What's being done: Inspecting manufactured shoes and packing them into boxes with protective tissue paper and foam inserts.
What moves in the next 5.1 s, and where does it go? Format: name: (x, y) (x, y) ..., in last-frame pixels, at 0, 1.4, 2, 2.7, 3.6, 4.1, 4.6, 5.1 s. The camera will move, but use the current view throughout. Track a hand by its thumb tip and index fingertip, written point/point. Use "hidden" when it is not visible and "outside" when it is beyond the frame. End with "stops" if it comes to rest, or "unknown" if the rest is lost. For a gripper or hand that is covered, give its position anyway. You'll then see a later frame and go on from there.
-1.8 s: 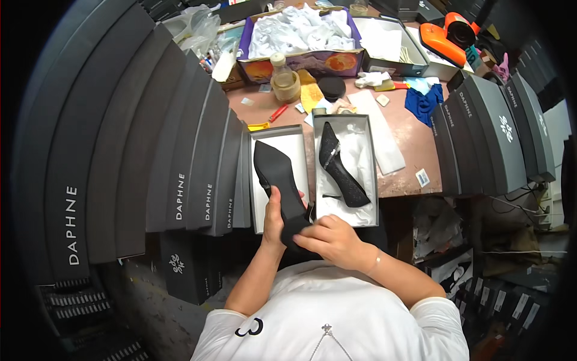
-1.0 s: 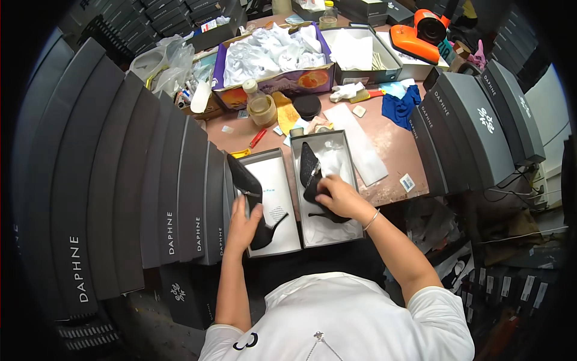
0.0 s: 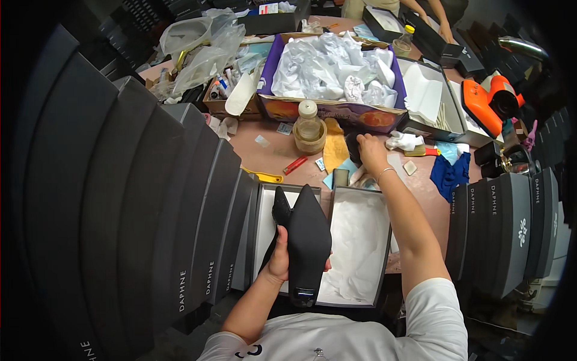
black high-heeled shoe: (280, 212) (280, 212) (280, 212) (280, 212) (280, 212) (280, 212) (281, 230) (293, 236)
black high-heeled shoe: (307, 244) (305, 315) (287, 280) (295, 285) (324, 304) (315, 282) (352, 246) (339, 246)
black oval sponge pad: (356, 148) hidden (343, 277) (324, 286) (332, 228) (396, 165) (387, 168) (387, 168)
left hand: (270, 224)/(325, 234) (270, 256)/(307, 262) (246, 236)/(294, 240) (260, 244)/(308, 256) (296, 264)/(331, 283) (278, 254)/(330, 266) (279, 252)/(270, 237) (292, 248)/(291, 239)
right hand: (359, 143)/(359, 138) (297, 289)/(302, 287) (347, 310)/(341, 302) (339, 314)/(329, 310) (322, 299)/(327, 298) (377, 212)/(394, 178) (351, 282)/(365, 265) (346, 275)/(359, 247)

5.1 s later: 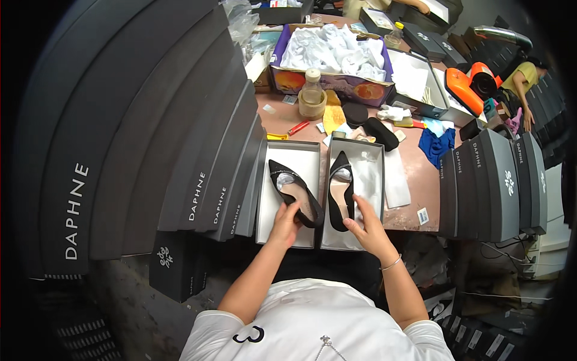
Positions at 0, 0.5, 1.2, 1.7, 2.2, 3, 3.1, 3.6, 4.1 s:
black high-heeled shoe: (296, 191) (328, 201) (277, 276) (280, 186) (285, 180) (301, 186) (304, 183) (296, 246) (285, 264)
yellow-handled brush: (412, 123) (412, 123) (412, 123) (412, 123) (411, 125) (430, 141) (422, 137) (377, 180) (307, 237)
left hand: (296, 200)/(294, 195) (303, 217)/(308, 197) (299, 236)/(316, 238) (286, 169)/(306, 173) (281, 171)/(303, 172) (302, 166)/(325, 170) (301, 169)/(321, 170) (279, 195)/(293, 198) (290, 217)/(293, 211)
right hand: (348, 220)/(359, 194) (319, 239)/(330, 207) (309, 256)/(302, 237) (371, 133)/(378, 116) (412, 129)/(412, 121) (428, 148)/(435, 140) (419, 153)/(424, 137) (311, 252)/(301, 239) (308, 258)/(304, 236)

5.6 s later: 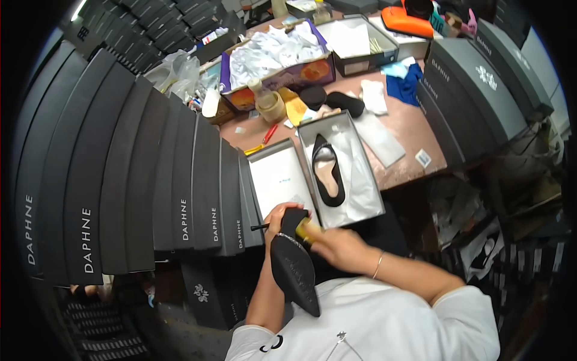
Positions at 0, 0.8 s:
black high-heeled shoe: (292, 259) (265, 259)
left hand: (284, 211)/(290, 210) (270, 217)/(288, 219)

